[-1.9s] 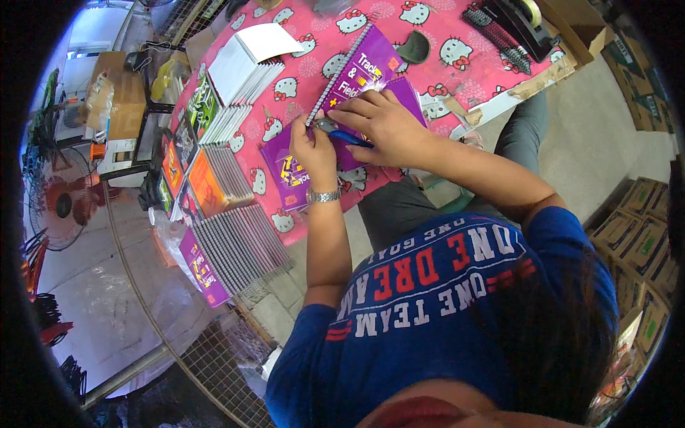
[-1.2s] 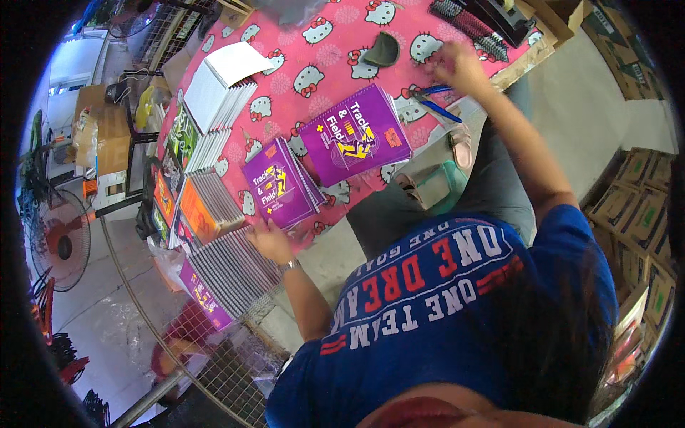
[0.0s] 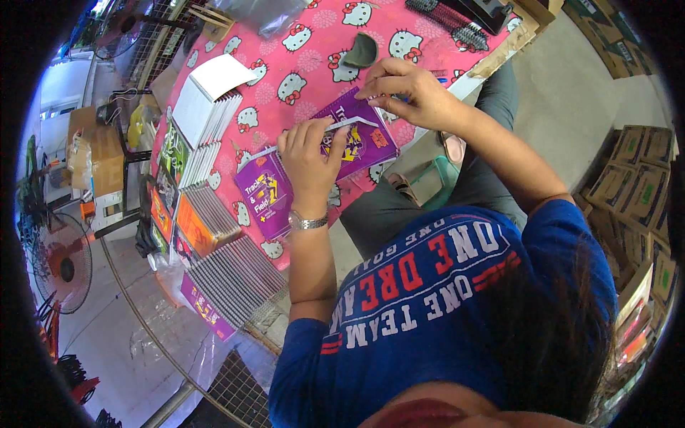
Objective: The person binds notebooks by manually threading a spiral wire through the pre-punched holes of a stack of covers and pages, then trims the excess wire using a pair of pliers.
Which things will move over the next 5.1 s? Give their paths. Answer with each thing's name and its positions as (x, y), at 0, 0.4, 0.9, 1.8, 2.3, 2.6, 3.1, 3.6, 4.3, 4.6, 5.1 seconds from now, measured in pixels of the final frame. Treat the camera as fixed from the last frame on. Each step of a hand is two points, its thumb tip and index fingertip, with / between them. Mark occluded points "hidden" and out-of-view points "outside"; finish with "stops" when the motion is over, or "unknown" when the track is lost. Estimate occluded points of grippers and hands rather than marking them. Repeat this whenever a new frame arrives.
dark green rubber pad: (361, 50) (361, 50) (361, 50) (353, 130) (357, 113) (326, 116) (358, 103) (351, 130) (320, 131) (307, 133) (304, 111)
purple Track & Field notebook: (321, 135) (325, 137) (320, 136) (328, 147) (329, 138) (315, 145) (317, 134) (320, 163) (314, 152) (321, 147) (323, 130)
black spiral wire: (398, 101) (403, 112) (413, 120) (416, 151) (410, 137) (398, 127) (394, 131) (395, 150) (378, 134) (362, 134) (354, 119)
left hand: (343, 129)/(331, 122) (344, 131)/(330, 128) (354, 129)/(345, 118) (344, 147)/(324, 139) (357, 144)/(332, 129) (333, 145)/(306, 145) (332, 133)/(298, 126) (339, 161)/(305, 154) (324, 156)/(298, 150) (308, 154)/(285, 151) (312, 136)/(288, 133)
right hand: (377, 103)/(364, 97) (381, 118)/(367, 110) (380, 125)/(364, 107) (377, 131)/(348, 133) (379, 122)/(344, 122) (353, 118)/(325, 123) (359, 109)/(345, 110) (368, 149)/(349, 135) (332, 139)/(310, 136) (324, 138)/(305, 135) (311, 117)/(294, 122)

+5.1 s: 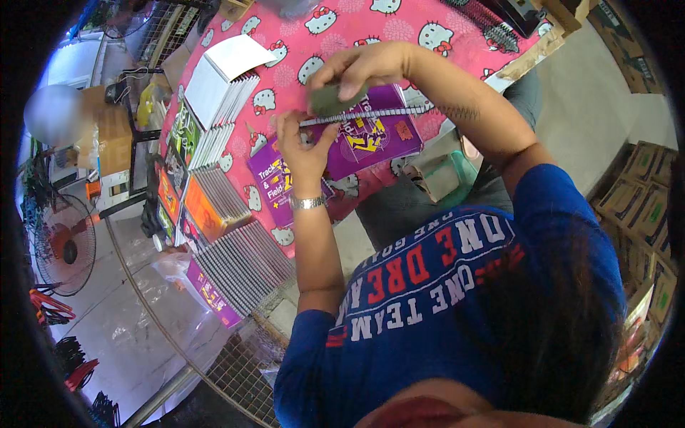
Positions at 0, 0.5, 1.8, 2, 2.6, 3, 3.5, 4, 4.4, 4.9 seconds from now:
blue-handled pliers: hidden hidden (320, 162) (330, 169) (461, 114) stops
dark green rubber pad: (332, 100) (308, 105) (412, 37) stops
purple Track & Field notebook: (351, 121) (354, 115) (338, 91) (327, 106) (300, 186) stops
purple Track & Field notebook: (367, 136) (367, 136) (367, 136) (367, 136) (367, 136) (368, 125) (353, 128) (355, 142) stops
black spiral wire: (383, 111) (366, 107) (322, 77) (316, 93) hidden hidden hidden hidden hidden hidden
black spiral wire: hidden hidden hidden hidden hidden (455, 7) (429, 100) (472, 100) (442, 122) (451, 134)
left hand: (335, 125)/(310, 120) (328, 120)/(300, 109) (305, 129)/(298, 128) (291, 140)/(282, 139) (314, 110)/(311, 99) (343, 100)/(345, 90) (359, 126)/(356, 113) (378, 136)/(363, 129) (383, 133)/(374, 120) (392, 136)/(382, 124)
right hand: (339, 106)/(319, 109) (327, 111)/(316, 110) (340, 165)/(322, 135) (353, 170)/(339, 144) (459, 27)/(462, 11) (460, 9)/outside (414, 110)/(399, 98) (415, 117)/(404, 110) (411, 128)/(403, 114) (401, 76)/(389, 56)

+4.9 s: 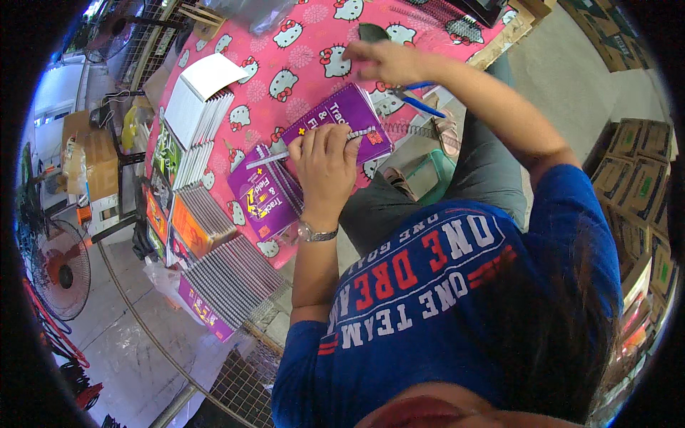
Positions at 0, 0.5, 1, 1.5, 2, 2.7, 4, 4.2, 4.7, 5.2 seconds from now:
blue-handled pliers: (413, 96) (413, 96) (413, 96) (413, 96) hidden hidden (302, 160) (279, 175) (298, 170) (409, 92)
dark green rubber pad: (372, 33) (348, 130) (344, 112) (323, 128) (301, 131) (284, 124) (357, 46) stops
purple Track & Field notebook: (316, 146) (315, 152) (317, 143) (313, 146) (313, 147) (318, 134) (299, 106) (300, 104) (288, 123) (256, 192)
black spiral wire: (415, 131) (408, 145) (412, 138) (390, 129) (374, 136) (344, 125) (297, 95) (296, 96) (276, 116) hidden
left hand: (358, 139)/(346, 128) (333, 145)/(315, 140) (348, 143)/(327, 134) (320, 147)/(293, 142) (316, 150)/(291, 142) (295, 143)/(279, 136) (278, 142)/(274, 135) (277, 151)/(272, 140) (265, 171)/(261, 165) (253, 199)/(240, 197)
right hand: (364, 80)/(351, 61) (368, 127)/(340, 122) (359, 122)/(339, 125) (339, 134)/(323, 127) (323, 136)/(302, 138) (299, 127)/(285, 131) (336, 163)/(313, 128) (314, 169)/(288, 141) (329, 165)/(314, 144) (421, 28)/(423, 14)

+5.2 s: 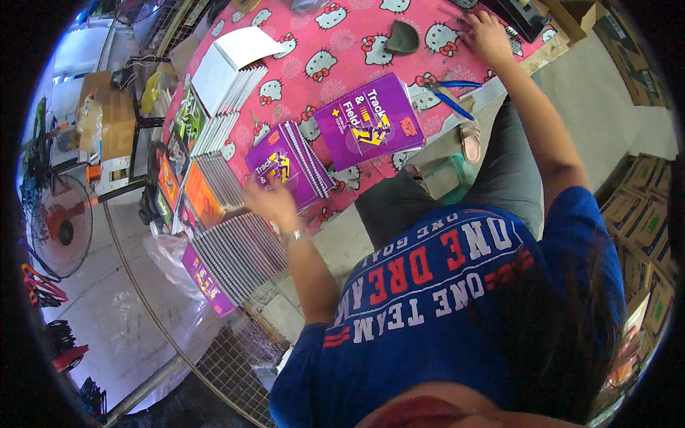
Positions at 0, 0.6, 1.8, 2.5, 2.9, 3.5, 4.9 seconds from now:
dark green rubber pad: (401, 39) (401, 39) (401, 39) (398, 41) (393, 100) (365, 107) (321, 113)
purple Track & Field notebook: (368, 122) (373, 114) (354, 127) (345, 127) (349, 129) (342, 126) (349, 117)
black spiral wire: hidden (444, 48) (434, 113) (438, 136) (439, 118) (426, 122) (374, 106)
left hand: (272, 177)/(260, 174) (347, 93)/(346, 85) (375, 124)/(363, 115) (383, 132)/(375, 118) (366, 132)/(347, 126) (363, 132)/(330, 122) (323, 133)/(307, 131)
right hand: (461, 31)/(464, 19) (433, 49)/(419, 35) (403, 120)/(386, 103) (399, 58)/(392, 41) (408, 109)/(372, 108) (381, 111)/(347, 108) (342, 114)/(315, 114)

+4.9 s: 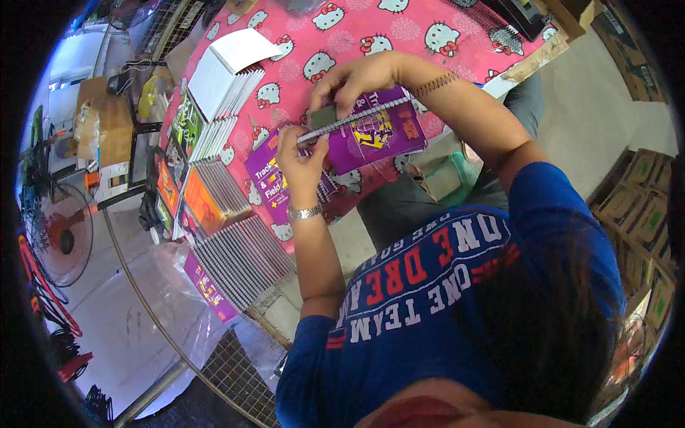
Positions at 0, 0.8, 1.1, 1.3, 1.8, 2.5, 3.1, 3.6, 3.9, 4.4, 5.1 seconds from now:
blue-handled pliers: (456, 105) (456, 105) (436, 102) (436, 112) (323, 164) (475, 83) stops
dark green rubber pad: (323, 117) (372, 45) (386, 43) (386, 43) (386, 43) (386, 43) (386, 43) (386, 43) (386, 43) (386, 43) (382, 88)
purple Track & Field notebook: (353, 121) (360, 114) (349, 104) (351, 101) (355, 94) (290, 179) (279, 179) stops
purple Track & Field notebook: (371, 135) (371, 135) (371, 135) (371, 135) (371, 135) (371, 135) (382, 118) (376, 130) (376, 128) (371, 124) (347, 124)
black spiral wire: (377, 108) (363, 102) (336, 88) (336, 86) (338, 89) hidden hidden hidden hidden hidden hidden
black spiral wire: hidden hidden hidden hidden hidden hidden (463, 9) (430, 95) (436, 103) (440, 109) (426, 120)
left hand: (325, 136)/(309, 134) (319, 127)/(304, 119) (306, 134)/(302, 132) (305, 130)/(301, 127) (311, 133)/(307, 129) (277, 127)/(271, 120) (356, 94)/(351, 85) (369, 115)/(364, 105) (376, 115)/(365, 109) (390, 112)/(384, 99) (365, 124)/(344, 116)
right hand: (344, 117)/(317, 117) (378, 64)/(362, 44) (440, 105)/(438, 73) (436, 120)/(435, 88) (349, 166)/(325, 136) (470, 42)/(469, 26) (458, 16)/(453, 2) (411, 95)/(398, 87) (409, 101)/(394, 97) (406, 106)/(395, 84) (392, 84)/(370, 77)

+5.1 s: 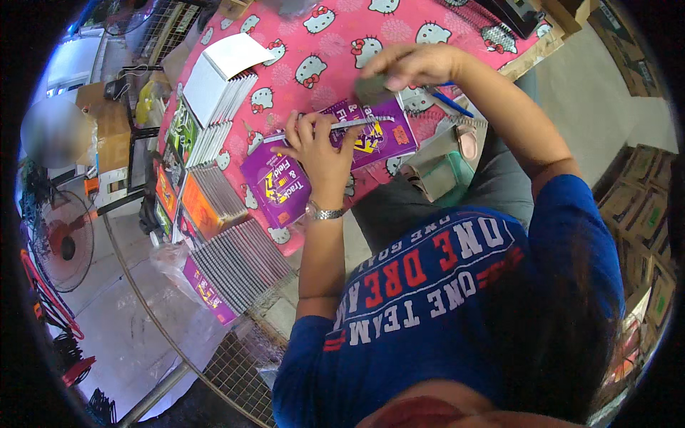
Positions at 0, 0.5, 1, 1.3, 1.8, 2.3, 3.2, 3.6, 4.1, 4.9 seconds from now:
blue-handled pliers: (443, 96) (443, 96) hidden hidden hidden hidden (446, 95) (352, 140) (330, 146) (396, 109)
dark green rubber pad: (374, 89) (369, 98) (345, 109) (330, 106) (313, 114) (306, 102) (385, 48) stops
purple Track & Field notebook: (330, 128) (340, 122) (340, 127) (340, 129) (342, 125) (346, 120) (338, 95) (345, 93) (349, 90) (281, 142)
black spiral wire: (420, 120) (427, 119) (412, 123) (396, 122) (374, 118) (360, 112) (325, 81) (331, 80) (332, 84) hidden
left hand: (358, 125)/(337, 117) (364, 125)/(338, 116) (352, 130)/(324, 119) (350, 132)/(318, 119) (335, 129)/(307, 121) (317, 128)/(300, 123) (302, 124)/(295, 117) (307, 123)/(299, 119) (310, 125)/(304, 123) (260, 185)/(252, 183)
right hand: (384, 85)/(363, 78) (381, 99)/(351, 96) (361, 116)/(336, 113) (347, 104)/(320, 105) (331, 109)/(309, 113) (327, 111)/(303, 115) (447, 108)/(446, 79) (368, 152)/(352, 118) (349, 164)/(327, 128) (398, 126)/(387, 100)

